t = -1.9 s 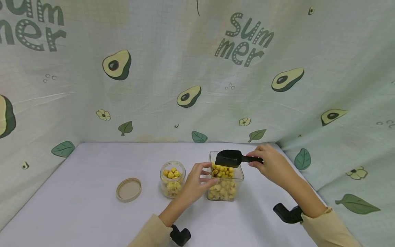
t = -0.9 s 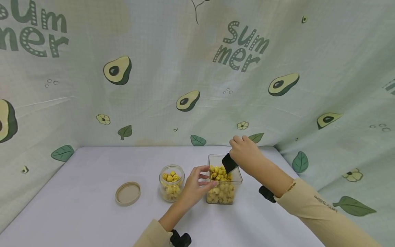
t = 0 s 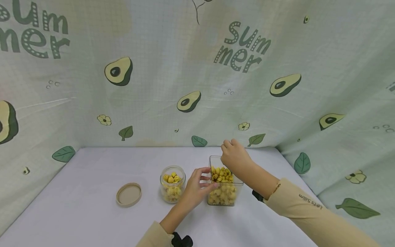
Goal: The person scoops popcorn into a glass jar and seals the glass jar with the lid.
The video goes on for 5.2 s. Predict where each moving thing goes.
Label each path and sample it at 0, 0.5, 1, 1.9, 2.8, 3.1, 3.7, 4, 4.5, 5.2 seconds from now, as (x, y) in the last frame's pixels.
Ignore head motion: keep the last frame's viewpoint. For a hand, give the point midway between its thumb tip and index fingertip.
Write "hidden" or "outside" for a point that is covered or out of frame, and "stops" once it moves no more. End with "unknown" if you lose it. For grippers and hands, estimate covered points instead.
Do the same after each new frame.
black plastic scoop: (225, 165) (225, 166) (229, 170) (231, 174) (229, 175) (226, 175) (227, 176) (228, 175) (229, 174) (231, 174)
right hand: (234, 162) (233, 162) (239, 167) (241, 174) (238, 175) (236, 176) (237, 180) (239, 179) (241, 178) (244, 178)

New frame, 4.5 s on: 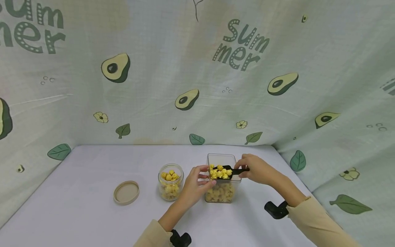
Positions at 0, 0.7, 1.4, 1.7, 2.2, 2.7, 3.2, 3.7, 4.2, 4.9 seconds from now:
black plastic scoop: (227, 172) (229, 172) (234, 170) (235, 169) (235, 169) (235, 169) (234, 168) (233, 166) (218, 163) (193, 165)
left hand: (213, 176) (213, 176) (212, 176) (204, 177) (167, 175) (160, 177) stops
right hand: (239, 176) (242, 175) (249, 174) (250, 174) (250, 174) (250, 174) (250, 174) (249, 171) (234, 168) (206, 168)

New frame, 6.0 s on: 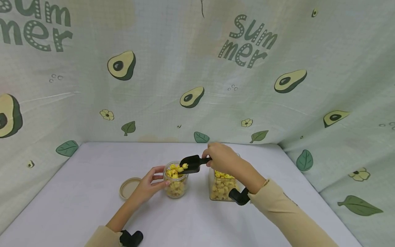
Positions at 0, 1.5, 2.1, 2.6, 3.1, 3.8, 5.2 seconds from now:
black plastic scoop: (194, 163) (187, 159) (221, 153) (236, 158) (237, 160) (234, 166) (225, 170)
left hand: (167, 177) (167, 177) (167, 177) (170, 168) (207, 175) (218, 174) (217, 173)
right hand: (206, 165) (199, 161) (235, 158) (251, 162) (252, 161) (246, 165) (236, 171)

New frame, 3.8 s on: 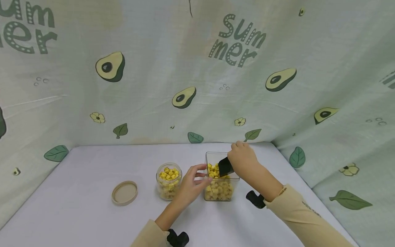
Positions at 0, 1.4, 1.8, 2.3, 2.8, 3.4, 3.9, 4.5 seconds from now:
black plastic scoop: (226, 166) (218, 170) (219, 170) (218, 170) (217, 170) (220, 169) (221, 169) (226, 170)
right hand: (239, 164) (229, 170) (229, 170) (227, 169) (227, 168) (228, 170) (232, 171) (238, 172)

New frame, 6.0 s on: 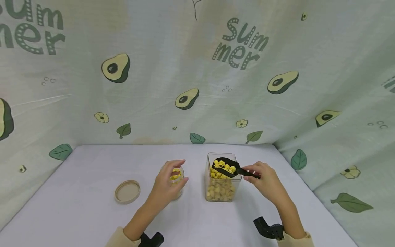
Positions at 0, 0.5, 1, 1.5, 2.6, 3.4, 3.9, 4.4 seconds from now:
black plastic scoop: (232, 168) (222, 168) (204, 166) (190, 166) (185, 162) (180, 166) (184, 161) (233, 157)
left hand: (187, 173) (163, 177) stops
right hand: (246, 176) (237, 175) (219, 173) (203, 170) (195, 161) (192, 164) (197, 163) (247, 166)

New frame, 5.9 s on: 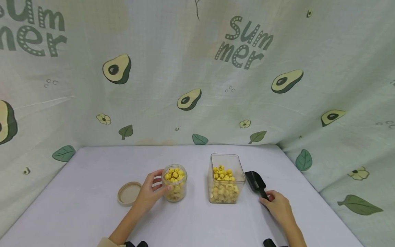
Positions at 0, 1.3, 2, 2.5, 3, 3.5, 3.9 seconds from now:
right hand: (267, 200) (261, 184) (206, 183) (185, 180) (181, 179) stops

